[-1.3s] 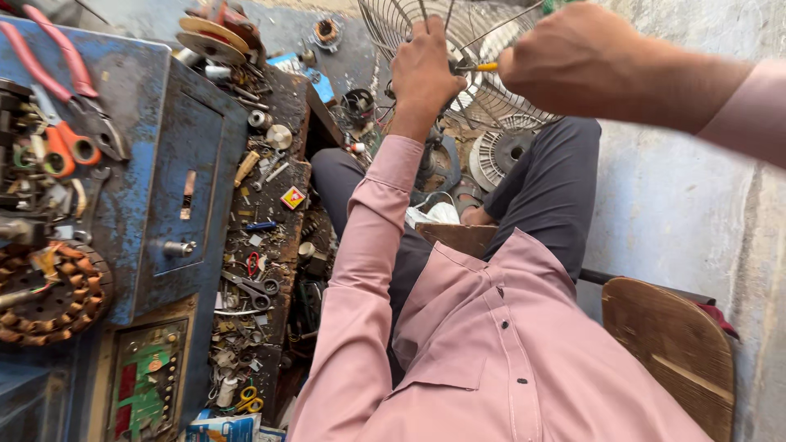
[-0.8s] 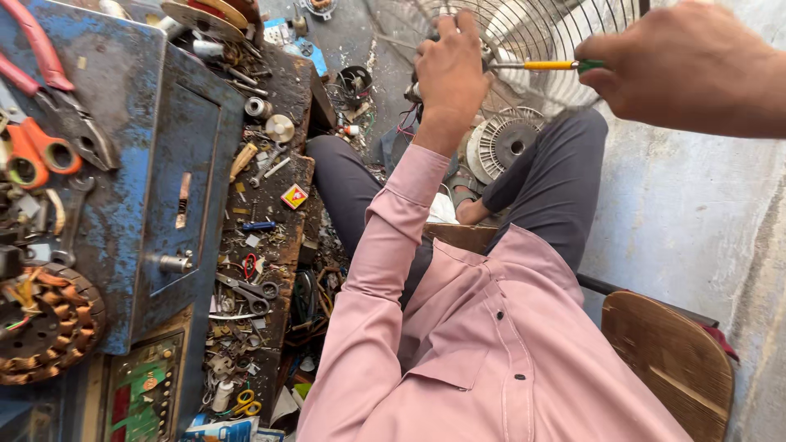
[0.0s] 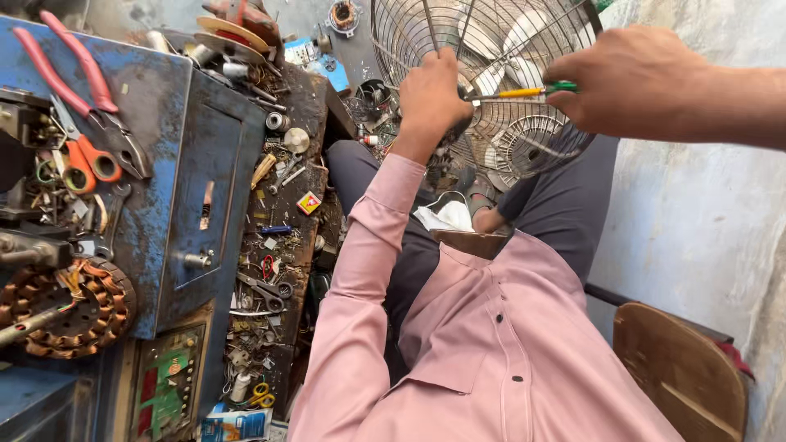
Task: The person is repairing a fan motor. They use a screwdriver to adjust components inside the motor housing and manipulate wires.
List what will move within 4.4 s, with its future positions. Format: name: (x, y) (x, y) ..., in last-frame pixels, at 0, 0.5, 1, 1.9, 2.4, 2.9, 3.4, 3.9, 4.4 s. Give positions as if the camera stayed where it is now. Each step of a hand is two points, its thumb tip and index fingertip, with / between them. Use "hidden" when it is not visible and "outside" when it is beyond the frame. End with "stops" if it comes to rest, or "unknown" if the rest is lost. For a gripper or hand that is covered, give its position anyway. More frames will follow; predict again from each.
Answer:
yellow and green screwdriver: (528, 92) (522, 57) (545, 39) (572, 16) (569, 12) outside outside (564, 21) outside
black fan with wire grille: (461, 98) (447, 84) (457, 47) (456, 29) (453, 36) (450, 38) (454, 33) (445, 39) (447, 52)
left hand: (466, 101)/(447, 57) (416, 90)/(413, 47) (434, 66)/(425, 27) (428, 56)/(425, 14) (427, 60)/(424, 19) (429, 59)/(426, 19) (434, 60)/(430, 17) (425, 60)/(420, 19) (422, 76)/(417, 27)
right hand: (552, 98)/(565, 75) (607, 40)/(609, 27) unknown

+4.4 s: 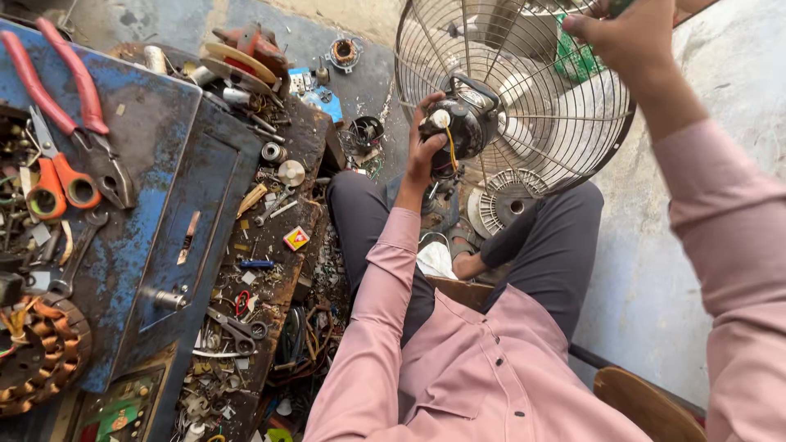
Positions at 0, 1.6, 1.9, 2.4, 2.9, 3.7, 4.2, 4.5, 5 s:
yellow and green screwdriver: (614, 7) (606, 154) (613, 79) (541, 158) (526, 141) (528, 114) (544, 209) (538, 230) (525, 231)
black fan with wire grille: (467, 120) (469, 159) (487, 156) (462, 178) (463, 167) (474, 145) (467, 170) (482, 159) (472, 159)
right hand: (565, 23)/(590, 18) (587, 140)/(587, 142) (593, 74)/(597, 92) (490, 202)/(511, 179) (477, 186)/(499, 164) (508, 148)/(502, 116) (547, 231)/(559, 223) (554, 264)/(559, 235) (545, 263)/(543, 237)

